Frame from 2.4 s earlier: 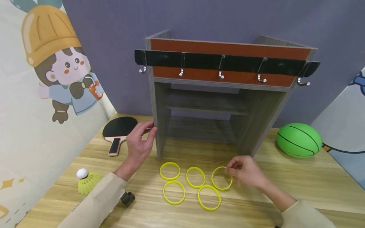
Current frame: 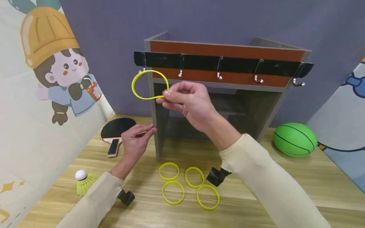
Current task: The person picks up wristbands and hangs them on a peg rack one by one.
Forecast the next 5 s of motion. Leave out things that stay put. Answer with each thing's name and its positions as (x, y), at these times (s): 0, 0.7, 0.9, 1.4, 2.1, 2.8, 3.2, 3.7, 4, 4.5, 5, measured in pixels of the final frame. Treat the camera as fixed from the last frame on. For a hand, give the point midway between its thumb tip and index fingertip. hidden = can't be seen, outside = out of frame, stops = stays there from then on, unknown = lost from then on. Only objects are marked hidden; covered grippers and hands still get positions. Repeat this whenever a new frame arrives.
yellow silicone wristband: (150, 85) (149, 84) (150, 81) (140, 76) (147, 81) (144, 81) stops
right hand: (168, 93) (167, 92) (168, 92) (160, 87) (164, 93) (187, 121) (202, 154) (217, 178) (218, 189) (217, 192) (222, 194)

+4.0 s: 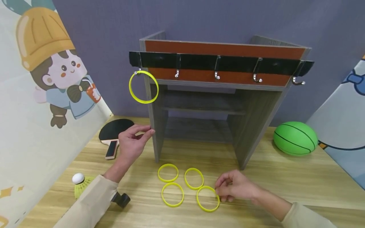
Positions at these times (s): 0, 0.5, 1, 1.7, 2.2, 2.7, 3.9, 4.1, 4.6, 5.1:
yellow silicone wristband: (208, 198) (208, 198) (212, 202) (224, 191) (231, 164) (225, 142) (198, 93) (189, 86) (182, 81) (179, 88)
right hand: (218, 193) (217, 196) (222, 198) (237, 188) (244, 166) (239, 148) (213, 100) (207, 94) (198, 89) (195, 95)

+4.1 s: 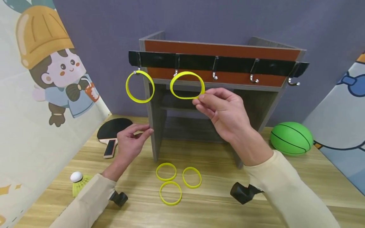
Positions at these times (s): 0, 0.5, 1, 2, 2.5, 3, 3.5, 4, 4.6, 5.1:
yellow silicone wristband: (187, 85) (180, 81) (177, 88) stops
right hand: (204, 94) (196, 89) (192, 94) (194, 145) (198, 171) (203, 179) (202, 179) (200, 178) (201, 180) (204, 179)

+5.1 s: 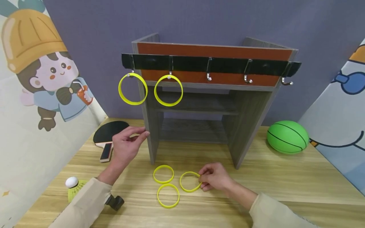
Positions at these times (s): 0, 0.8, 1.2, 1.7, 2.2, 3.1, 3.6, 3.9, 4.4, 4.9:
yellow silicone wristband: (190, 182) (200, 174) (206, 164) (209, 150) (214, 123) (212, 87) (210, 88) (209, 91) (205, 92) (205, 92)
right hand: (201, 180) (213, 173) (220, 165) (225, 154) (231, 131) (228, 98) (225, 98) (224, 101) (225, 114) (208, 158)

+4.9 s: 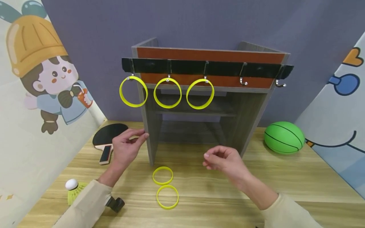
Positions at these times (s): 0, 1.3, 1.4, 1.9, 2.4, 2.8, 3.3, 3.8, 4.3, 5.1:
yellow silicone wristband: (168, 197) (168, 197) (168, 197) (168, 197) (170, 201) (170, 201) (174, 205) (187, 194) (198, 179) (217, 140)
right hand: (207, 158) (184, 196) (182, 195) (178, 197) (180, 198) (181, 198) (184, 199) (198, 191) (211, 178) (231, 145)

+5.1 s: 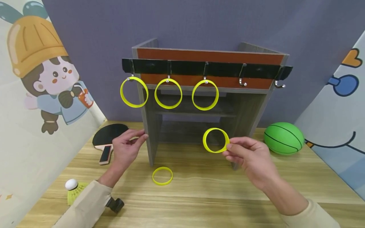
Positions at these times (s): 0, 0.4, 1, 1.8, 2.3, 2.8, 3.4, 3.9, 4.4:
yellow silicone wristband: (216, 141) (234, 117) (247, 101) (242, 95) (239, 98) stops
right hand: (230, 145) (246, 127) (260, 110) (255, 104) (250, 109) (233, 130) (196, 174) (186, 194) (178, 188)

